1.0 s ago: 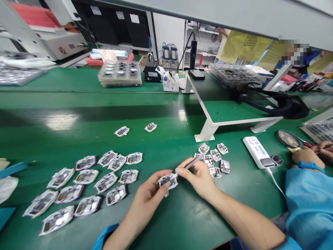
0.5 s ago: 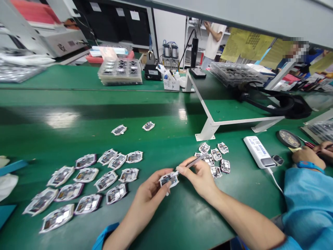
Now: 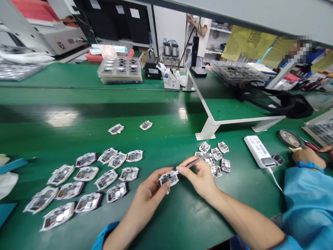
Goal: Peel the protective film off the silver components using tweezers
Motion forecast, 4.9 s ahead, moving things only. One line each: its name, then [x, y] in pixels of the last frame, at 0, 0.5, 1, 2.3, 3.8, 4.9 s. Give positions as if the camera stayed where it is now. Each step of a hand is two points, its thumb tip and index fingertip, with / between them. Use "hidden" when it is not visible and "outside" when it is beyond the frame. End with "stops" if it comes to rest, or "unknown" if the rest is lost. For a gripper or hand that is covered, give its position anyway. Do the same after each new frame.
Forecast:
left hand: [173, 181]/[173, 171] [171, 176]/[172, 171] [168, 172]/[173, 170] [173, 180]/[176, 175] [172, 184]/[177, 179] [168, 174]/[173, 174]

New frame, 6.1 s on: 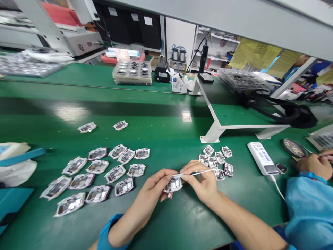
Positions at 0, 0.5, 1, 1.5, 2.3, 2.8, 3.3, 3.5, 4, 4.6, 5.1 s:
silver component with white film: [174, 183] [175, 183] [179, 181] [185, 177] [178, 185] [149, 139] [143, 127] stops
silver component with white film: [120, 126] [120, 126] [120, 126] [120, 126] [120, 126] [120, 126] [120, 126] [82, 119] [155, 153] [176, 181] [175, 180]
left hand: [177, 174]/[179, 178] [179, 174]/[178, 179] [179, 173]/[177, 179] [179, 176]/[178, 177] [182, 193]/[180, 172] [164, 141]/[162, 137] [136, 122]/[132, 116] [107, 121]/[100, 116] [157, 154]/[152, 146] [181, 184]/[180, 171] [181, 186]/[181, 173]
right hand: [182, 175]/[183, 177] [180, 177]/[180, 178] [181, 173]/[182, 174] [183, 171]/[183, 172] [184, 171]/[183, 172] [185, 172]/[185, 172] [183, 175]/[183, 174] [183, 176]/[182, 176] [189, 169]/[187, 168] [182, 175]/[182, 176] [181, 176]/[182, 178]

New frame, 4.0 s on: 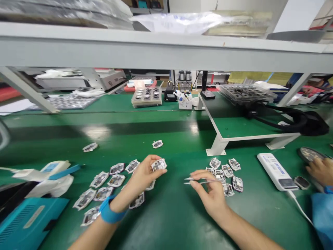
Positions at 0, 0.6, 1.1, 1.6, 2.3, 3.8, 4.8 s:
silver component with white film: [159, 165] [180, 191] [180, 191] [182, 191] [181, 188] stops
left hand: [166, 168]/[161, 160] [187, 197]/[187, 184] [187, 199]/[187, 186] [183, 189]/[187, 183] [182, 185]/[186, 181] [187, 193]/[187, 181] [186, 188]/[187, 182]
right hand: [193, 181]/[192, 180] [186, 187]/[187, 189] [186, 188]/[187, 190] [187, 187]/[187, 188] [190, 180]/[192, 180] stops

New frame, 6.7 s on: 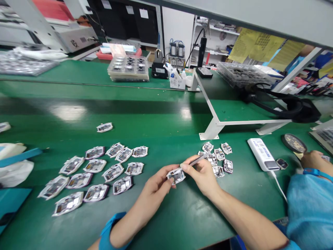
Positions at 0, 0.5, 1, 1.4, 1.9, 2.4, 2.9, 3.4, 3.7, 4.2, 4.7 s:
metal tweezers: [195, 161] [195, 162] [196, 161] [196, 161] [196, 162] [198, 163] [193, 167] [198, 182] [198, 178] [197, 171] [192, 169]
silver component with white film: [176, 176] [175, 176] [176, 176] [176, 176] [176, 178] [172, 175] [172, 180] stops
left hand: [176, 177]/[180, 168] [177, 178]/[181, 169] [178, 178]/[180, 169] [177, 179]/[181, 170] [176, 179]/[180, 170] [171, 167]/[176, 167] [173, 169]/[177, 172] [174, 169]/[175, 174] stops
right hand: [181, 164]/[182, 166] [180, 165]/[182, 167] [181, 164]/[182, 165] [181, 164]/[183, 167] [181, 165]/[183, 167] [186, 164]/[186, 163] [180, 171]/[181, 170] [179, 182]/[179, 183] [180, 178]/[179, 180] [180, 173]/[180, 174] [180, 173]/[180, 173]

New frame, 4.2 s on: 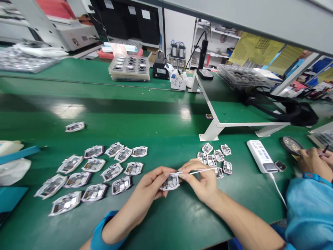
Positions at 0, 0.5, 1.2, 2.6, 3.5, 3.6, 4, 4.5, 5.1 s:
metal tweezers: [197, 172] [192, 170] [191, 172] [190, 178] [174, 181] [174, 180] [173, 182] [175, 181] [177, 184]
silver component with white film: [170, 182] [170, 182] [170, 180] [163, 170] [149, 123] stops
left hand: [175, 172]/[176, 175] [176, 171]/[175, 177] [176, 171]/[177, 173] [176, 176]/[171, 168] [193, 128]/[190, 124] [204, 137]/[199, 135] [211, 148]/[204, 147] [208, 150]/[203, 148] [207, 151]/[204, 148]
right hand: [181, 174]/[181, 175] [180, 173]/[180, 174] [180, 173]/[180, 174] [181, 175]/[180, 175] [166, 187]/[172, 182] [166, 186]/[172, 181] [167, 184]/[174, 179] [168, 187]/[174, 181] [167, 191]/[172, 185]

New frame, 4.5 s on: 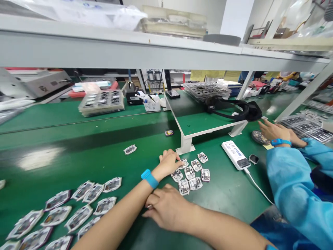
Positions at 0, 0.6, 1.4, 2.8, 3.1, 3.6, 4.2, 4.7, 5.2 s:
metal tweezers: [149, 207] [150, 210] [160, 188] [164, 178] [165, 178] [165, 179] [164, 180] [164, 183] [161, 187]
silver component with white film: [183, 164] [178, 163] [140, 209] [142, 204] stops
left hand: [184, 163]/[180, 162] [181, 165]/[178, 163] [148, 207]/[151, 201] [143, 198]/[151, 191] [142, 198]/[149, 191] [145, 202]/[150, 191] [146, 204]/[150, 191] [144, 201]/[150, 191] [143, 196]/[149, 193]
right hand: [141, 217]/[148, 208] [138, 222]/[144, 214] [144, 196]/[146, 195] [148, 187]/[153, 189] [149, 185]/[153, 187] [148, 188]/[152, 189] [149, 188]/[152, 188] [148, 191]/[150, 192] [147, 193]/[147, 194]

